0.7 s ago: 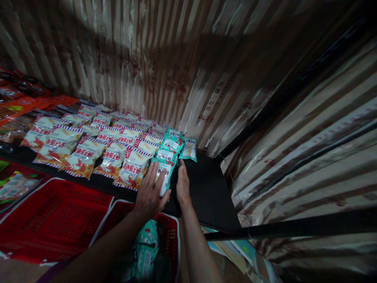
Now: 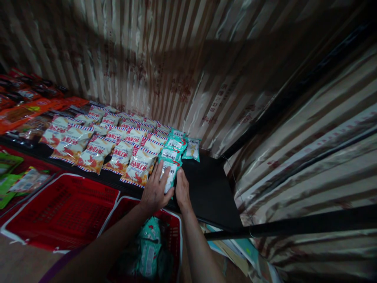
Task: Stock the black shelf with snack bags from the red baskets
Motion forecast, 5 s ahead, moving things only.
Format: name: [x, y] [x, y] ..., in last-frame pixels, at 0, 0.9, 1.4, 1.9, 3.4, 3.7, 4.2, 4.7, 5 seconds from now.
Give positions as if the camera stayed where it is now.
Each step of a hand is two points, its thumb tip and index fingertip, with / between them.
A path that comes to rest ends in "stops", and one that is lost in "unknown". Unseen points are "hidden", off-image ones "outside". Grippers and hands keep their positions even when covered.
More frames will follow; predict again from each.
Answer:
teal and white snack bag: hidden hidden hidden hidden [152, 264] outside outside hidden hidden
left hand: [171, 187]/[170, 168] [168, 189]/[171, 173] [101, 164]/[91, 152] [107, 164]/[95, 153] [142, 278]/[143, 265] outside unknown
right hand: [181, 171]/[175, 165] [175, 179]/[184, 166] [150, 185]/[160, 168] [152, 182]/[158, 168] unknown

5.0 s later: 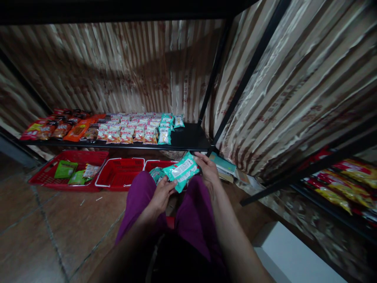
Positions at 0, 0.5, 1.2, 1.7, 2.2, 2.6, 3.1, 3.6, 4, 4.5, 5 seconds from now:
teal and white snack bag: [182, 171] [189, 179] [181, 176] [174, 161] [172, 162] [174, 166] [177, 165] [177, 170] [179, 170] [180, 168] [175, 172]
left hand: [178, 180]/[175, 175] [180, 184]/[181, 179] [177, 162]/[176, 163] [164, 150]/[163, 156] [163, 151]/[161, 158] [165, 153]/[163, 158] [168, 151]/[166, 151] [174, 152]/[172, 152] [172, 151]/[171, 152] [169, 153]/[169, 156] [167, 157]/[166, 159]
right hand: [193, 159]/[194, 155] [189, 163]/[186, 155] [185, 158]/[185, 149] [180, 175]/[180, 172] [176, 178]/[179, 176] [187, 173]/[187, 172] [190, 174]/[192, 173] [193, 176]/[193, 175] [196, 175]/[194, 174] [195, 175]/[195, 173] [191, 177]/[191, 168]

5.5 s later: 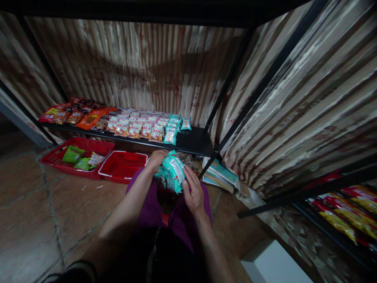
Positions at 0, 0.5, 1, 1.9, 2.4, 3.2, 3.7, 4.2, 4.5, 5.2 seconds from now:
teal and white snack bag: [175, 171] [180, 168] [184, 166] [183, 164] [180, 166] [177, 175] [179, 177] [177, 173] [175, 167] [181, 164]
left hand: [169, 155]/[167, 157] [170, 154]/[169, 156] [173, 152]/[173, 154] [175, 152]/[173, 154] [177, 152]/[177, 152] [180, 163]/[179, 162] [179, 160]/[179, 163] [175, 151]/[175, 158] [172, 145]/[172, 153] [181, 164]/[180, 165]
right hand: [184, 182]/[183, 169] [192, 176]/[198, 169] [188, 178]/[188, 176] [190, 178]/[191, 169] [186, 184]/[177, 173] [191, 161]/[190, 161] [192, 159]/[192, 160] [196, 162]/[191, 159] [183, 176]/[183, 170] [186, 172]/[187, 168]

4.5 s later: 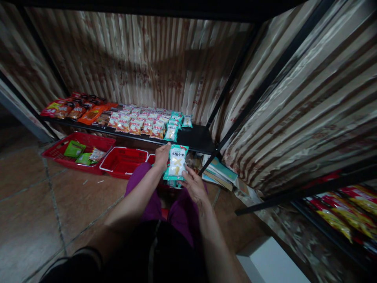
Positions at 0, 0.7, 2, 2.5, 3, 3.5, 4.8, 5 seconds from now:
teal and white snack bag: [176, 163] [182, 160] [183, 161] [184, 158] [188, 144] [194, 128] [190, 124] [190, 124]
left hand: [173, 141]/[173, 149] [181, 161]/[181, 161] [181, 165]/[180, 164] [181, 163]/[179, 161] [183, 152]/[180, 146] [187, 136]/[188, 131] [188, 131]/[187, 127] [188, 131]/[188, 127]
right hand: [184, 172]/[183, 166] [186, 168]/[188, 165] [187, 171]/[188, 168] [189, 167]/[189, 166] [193, 153]/[192, 152] [197, 135]/[197, 135] [193, 130]/[194, 128] [193, 130]/[194, 128]

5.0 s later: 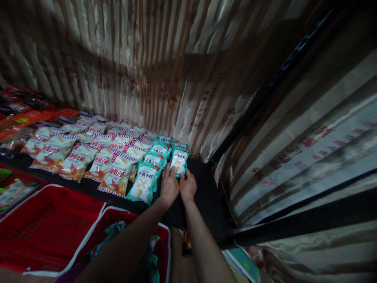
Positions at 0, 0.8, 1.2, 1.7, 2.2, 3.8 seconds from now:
teal and white snack bag: [179, 162] [175, 170] [175, 170] [178, 161] stops
left hand: [174, 176]/[175, 166] [165, 206]/[172, 194] [167, 206]/[171, 190] [180, 174]/[175, 161] [178, 169]/[177, 157] [176, 169]/[178, 157]
right hand: [183, 173]/[186, 168] [178, 200]/[177, 191] [182, 197]/[182, 190] [193, 162]/[193, 161] unknown

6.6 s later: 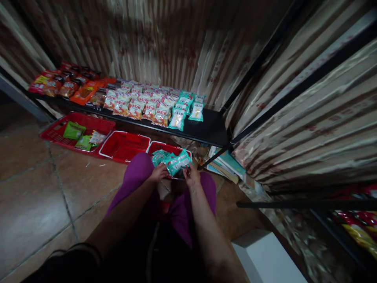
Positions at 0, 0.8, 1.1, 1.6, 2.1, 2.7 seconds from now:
teal and white snack bag: [179, 163] [183, 155] [180, 153] [176, 159] [179, 167] [180, 166]
left hand: [168, 165]/[167, 166] [168, 151]/[169, 151] [169, 149]/[168, 146] [174, 144]/[173, 140] [182, 151]/[182, 148] [181, 148]/[179, 151]
right hand: [188, 162]/[189, 166] [191, 163]/[192, 165] [179, 167]/[180, 168] [169, 175]/[171, 175] [193, 154]/[194, 156] [194, 156]/[195, 155]

